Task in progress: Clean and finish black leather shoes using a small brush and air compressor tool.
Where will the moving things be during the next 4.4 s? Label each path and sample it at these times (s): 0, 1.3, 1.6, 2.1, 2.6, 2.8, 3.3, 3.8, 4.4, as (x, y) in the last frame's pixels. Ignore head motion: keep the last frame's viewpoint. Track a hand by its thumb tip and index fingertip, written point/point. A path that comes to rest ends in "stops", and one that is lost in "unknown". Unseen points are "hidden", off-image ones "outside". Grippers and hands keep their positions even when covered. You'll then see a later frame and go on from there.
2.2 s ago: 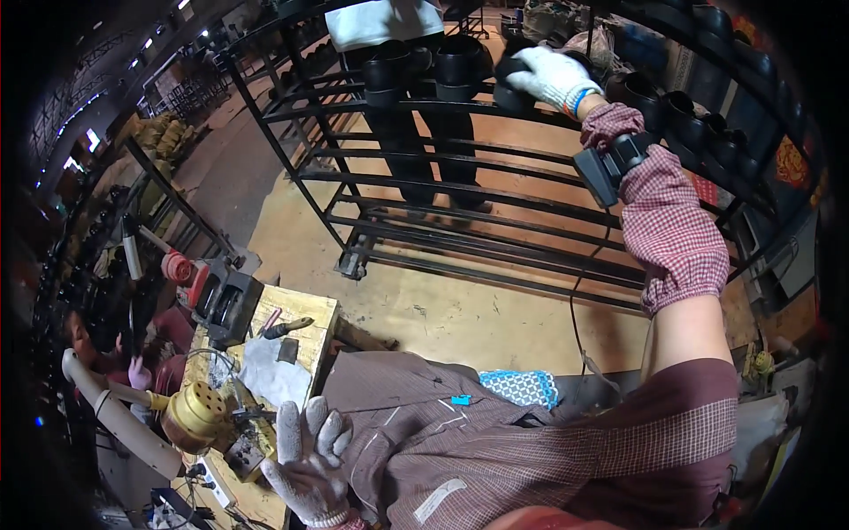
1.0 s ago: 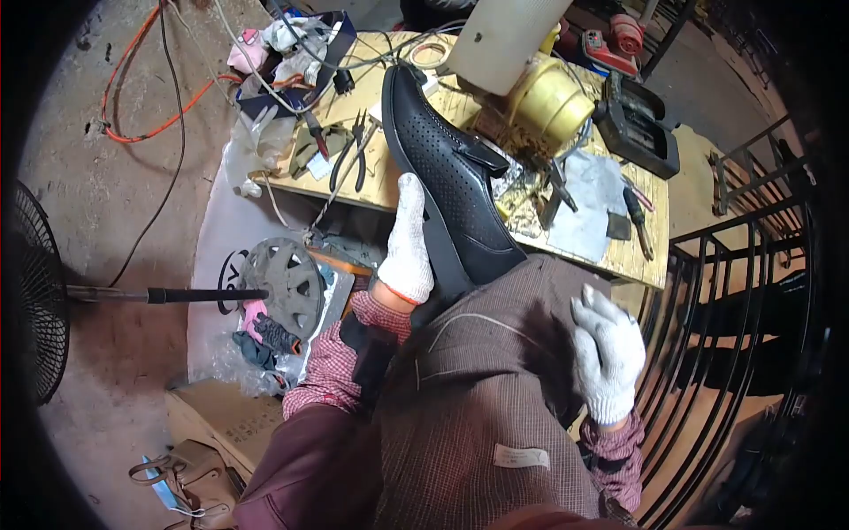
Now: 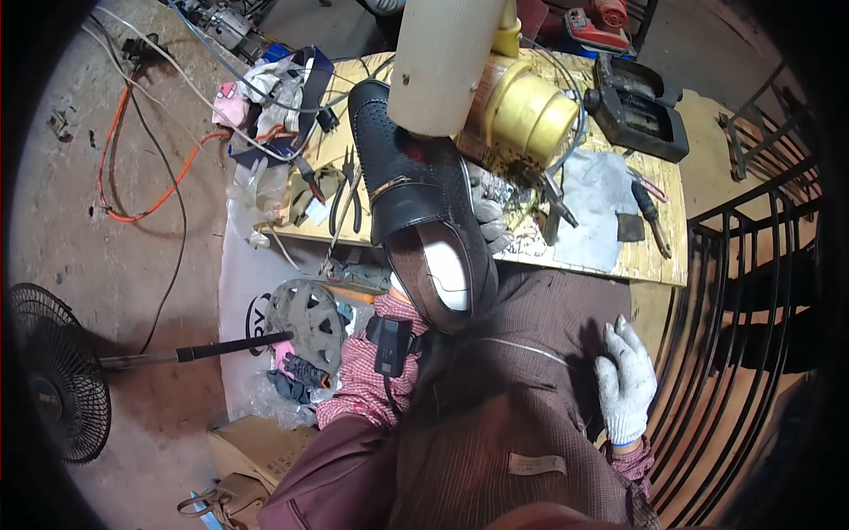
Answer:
black leather loafer: (418, 201) (418, 285) (528, 308) (551, 294) (581, 307) (600, 300) (580, 311) (578, 314) (572, 309)
small dark square brush pad: (630, 227) (630, 227) (630, 227) (626, 245) (584, 353) (568, 322) (566, 360) (601, 350) hidden
left hand: (434, 205)/(476, 198) (392, 286)/(465, 305) (497, 286)/(520, 298) (520, 271)/(565, 281) (519, 296)/(590, 316) (524, 297)/(592, 308) (511, 288)/(581, 310) (510, 285)/(585, 304) (504, 274)/(573, 300)
right hand: (604, 359)/(612, 331) (646, 303)/(655, 278) (630, 232)/(630, 194) (628, 253)/(636, 233) (581, 368)/(582, 355) (577, 344)/(580, 321) (564, 373)/(568, 358) (599, 368)/(602, 355) (558, 376)/(562, 358)

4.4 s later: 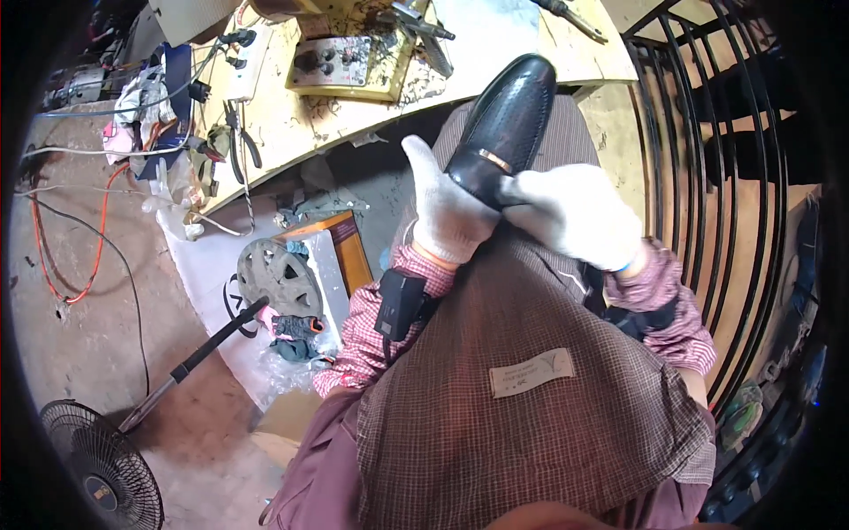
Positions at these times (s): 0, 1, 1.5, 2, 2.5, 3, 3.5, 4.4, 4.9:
black leather loafer: (501, 135) (451, 130) (463, 148) (454, 139) (409, 160) (268, 112) (396, 144) (346, 141) (334, 146)
small dark square brush pad: hidden (476, 159) (496, 248) (508, 209) (518, 171) (527, 136) (434, 186) outside (496, 50)
left hand: (398, 128)/(502, 127) (348, 167)/(434, 137) (389, 145)/(451, 116) (379, 162)/(437, 127) (314, 192)/(393, 135) (208, 169)/(253, 92) (332, 184)/(397, 142) (289, 174)/(331, 136) (259, 173)/(276, 150)
right hand: (517, 216)/(510, 194) (477, 185)/(477, 174) (493, 253)/(494, 243) (489, 219)/(487, 207) (470, 315)/(460, 297) (539, 152)/(534, 140) (461, 202)/(457, 181) (551, 12)/outside (500, 57)/(481, 12)

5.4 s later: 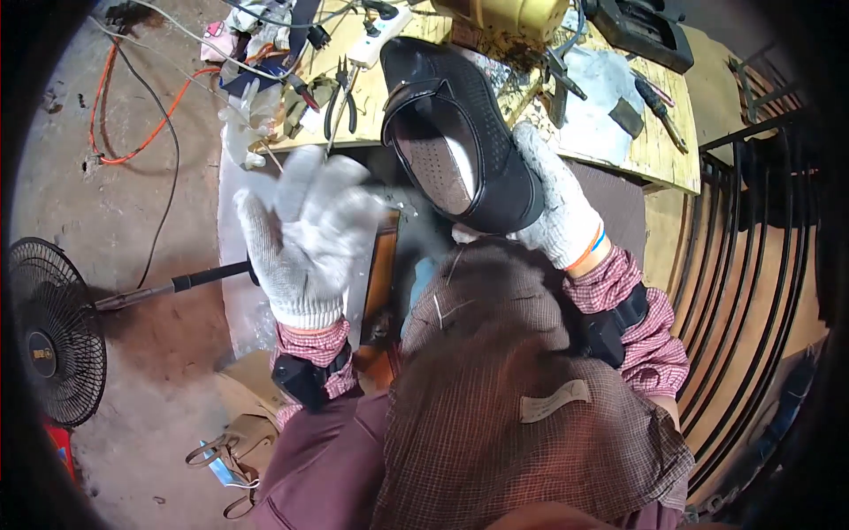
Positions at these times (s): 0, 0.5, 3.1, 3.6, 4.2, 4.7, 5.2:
black leather loafer: (458, 139) (414, 115) (363, 77) (423, 170) (422, 182) (416, 146) (406, 79)
small dark square brush pad: (626, 118) (626, 118) (626, 118) (626, 118) (515, 200) (644, 110) (641, 127)
left hand: (228, 210)/(311, 143) (370, 112)/(409, 79) (298, 81)/(344, 59) (422, 150)/(465, 138) (419, 149)/(447, 148) (346, 142)/(405, 112) (339, 80)/(376, 71)
right hand: (523, 147)/(465, 138) (559, 145)/(489, 152) (639, 186)/(650, 150) (662, 120)/(661, 99) (521, 256)/(501, 221) (657, 139)/(656, 110) (634, 239)/(638, 200)

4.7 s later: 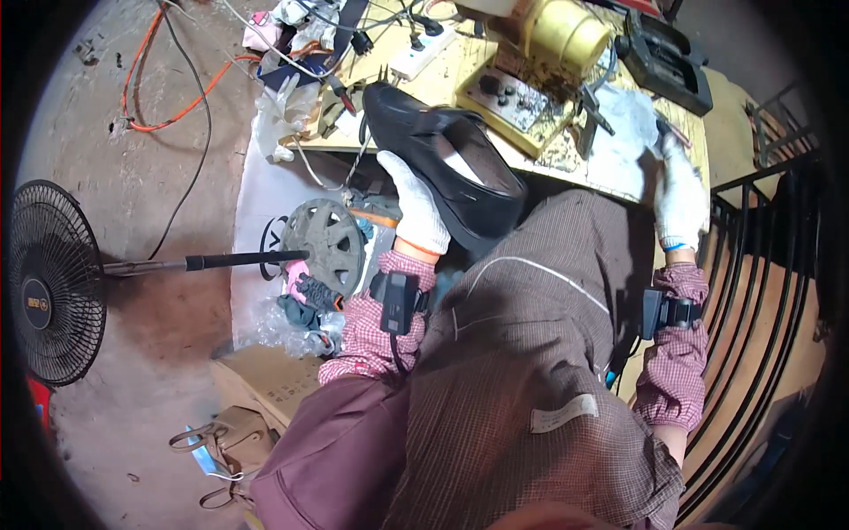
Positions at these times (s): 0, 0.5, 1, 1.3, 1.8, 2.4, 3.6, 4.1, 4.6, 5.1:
black leather loafer: (444, 162) (441, 99) (470, 179) (475, 163) (452, 168) (425, 126) (474, 172) (478, 186) (501, 209) (503, 214)
metal air gun with blue hose: (592, 114) (592, 114) (592, 114) (592, 114) (592, 114) (592, 114) hidden (588, 119) (591, 218) (585, 215)
left hand: (379, 150)/(435, 129) (378, 89)/(410, 85) (405, 158)/(468, 155) (409, 146)/(495, 150) (479, 161)/(508, 182) (435, 97)/(467, 92) (446, 104)/(471, 100) (406, 104)/(429, 102) (462, 136)/(483, 136) (465, 139)/(489, 142)
right hand: (668, 173)/(668, 146) (641, 267)/(647, 230) (628, 242)/(629, 204) (621, 250)/(622, 209) (631, 262)/(634, 226) (626, 260)/(625, 226) (599, 126)/(625, 84) (575, 126)/(589, 116) (566, 234)/(560, 208) (548, 246)/(546, 224)

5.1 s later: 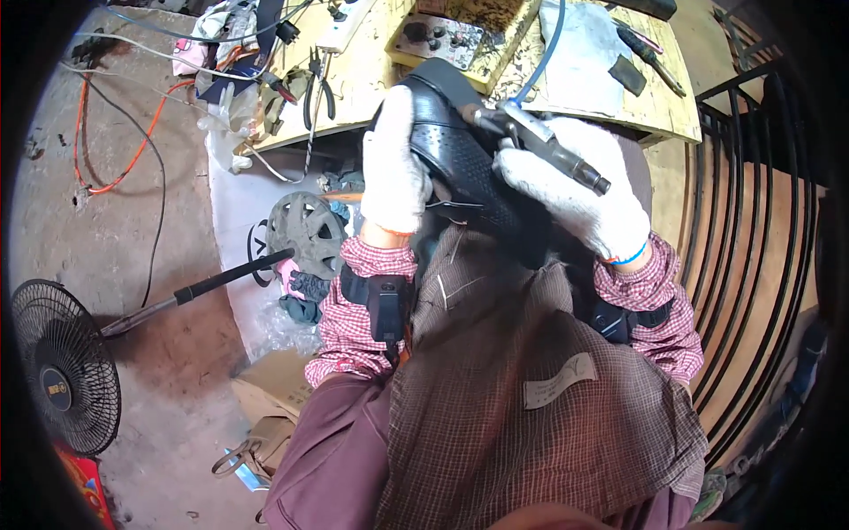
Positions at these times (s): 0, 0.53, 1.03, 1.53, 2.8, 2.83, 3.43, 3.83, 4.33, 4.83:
black leather loafer: (467, 162) (453, 177) (469, 176) (416, 122) (799, 172) (817, 213) hidden hidden hidden hidden
black leather loafer: hidden hidden hidden hidden hidden hidden hidden hidden (418, 118) (353, 50)
metal air gun with blue hose: (544, 143) (591, 250) (621, 238) (542, 42) hidden hidden (538, 44) stops
left hand: (394, 93)/(426, 89) (350, 118)/(375, 109) (401, 163)/(429, 158) (347, 174)/(374, 139) (767, 191)/(787, 219) (787, 216)/(803, 263) (629, 99)/(724, 182) (568, 174)/(617, 171) (358, 138)/(409, 99) (307, 78)/(349, 50)
right hand: (514, 188)/(504, 163) (575, 276)/(571, 254) (602, 264)/(603, 238) (535, 64)/(548, 51) (691, 346)/(706, 350) (706, 383)/(716, 390) unknown

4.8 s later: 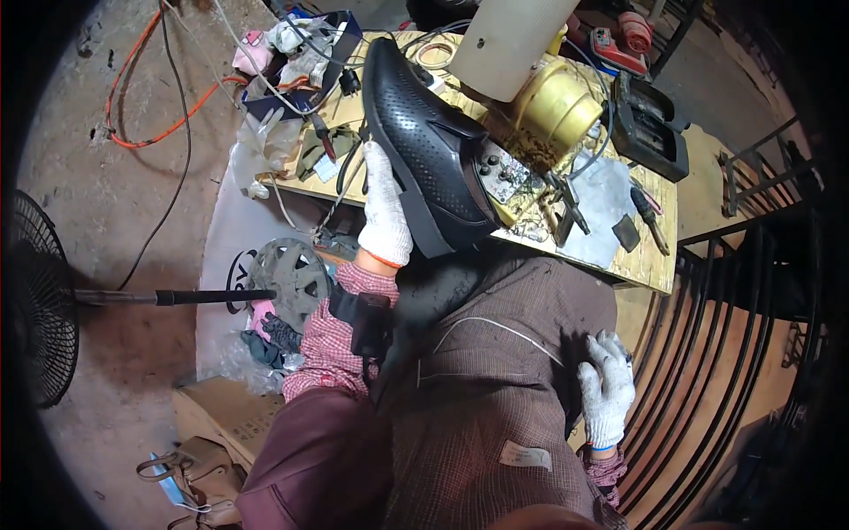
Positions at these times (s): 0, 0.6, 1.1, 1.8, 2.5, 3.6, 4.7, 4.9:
black leather loafer: (424, 148) (448, 166) (431, 142) (391, 148) (494, 277) (465, 254) (543, 297) (517, 290)
metal air gun with blue hose: (569, 207) (569, 207) (569, 207) (569, 207) hidden (613, 300) (626, 359) (602, 339)
left hand: (371, 152)/(412, 138) (427, 172)/(477, 157) (369, 132)/(408, 119) (320, 155)/(374, 124) (473, 222)/(498, 226) (479, 290)/(479, 273) (508, 248)/(526, 239) (471, 206)/(497, 200)
right hand: (586, 368)/(594, 344) (585, 357)/(594, 335) (585, 334)/(591, 311) (558, 312)/(575, 268) (516, 292)/(570, 190) (588, 314)/(571, 274) (582, 355)/(589, 324) (565, 337)/(570, 306)

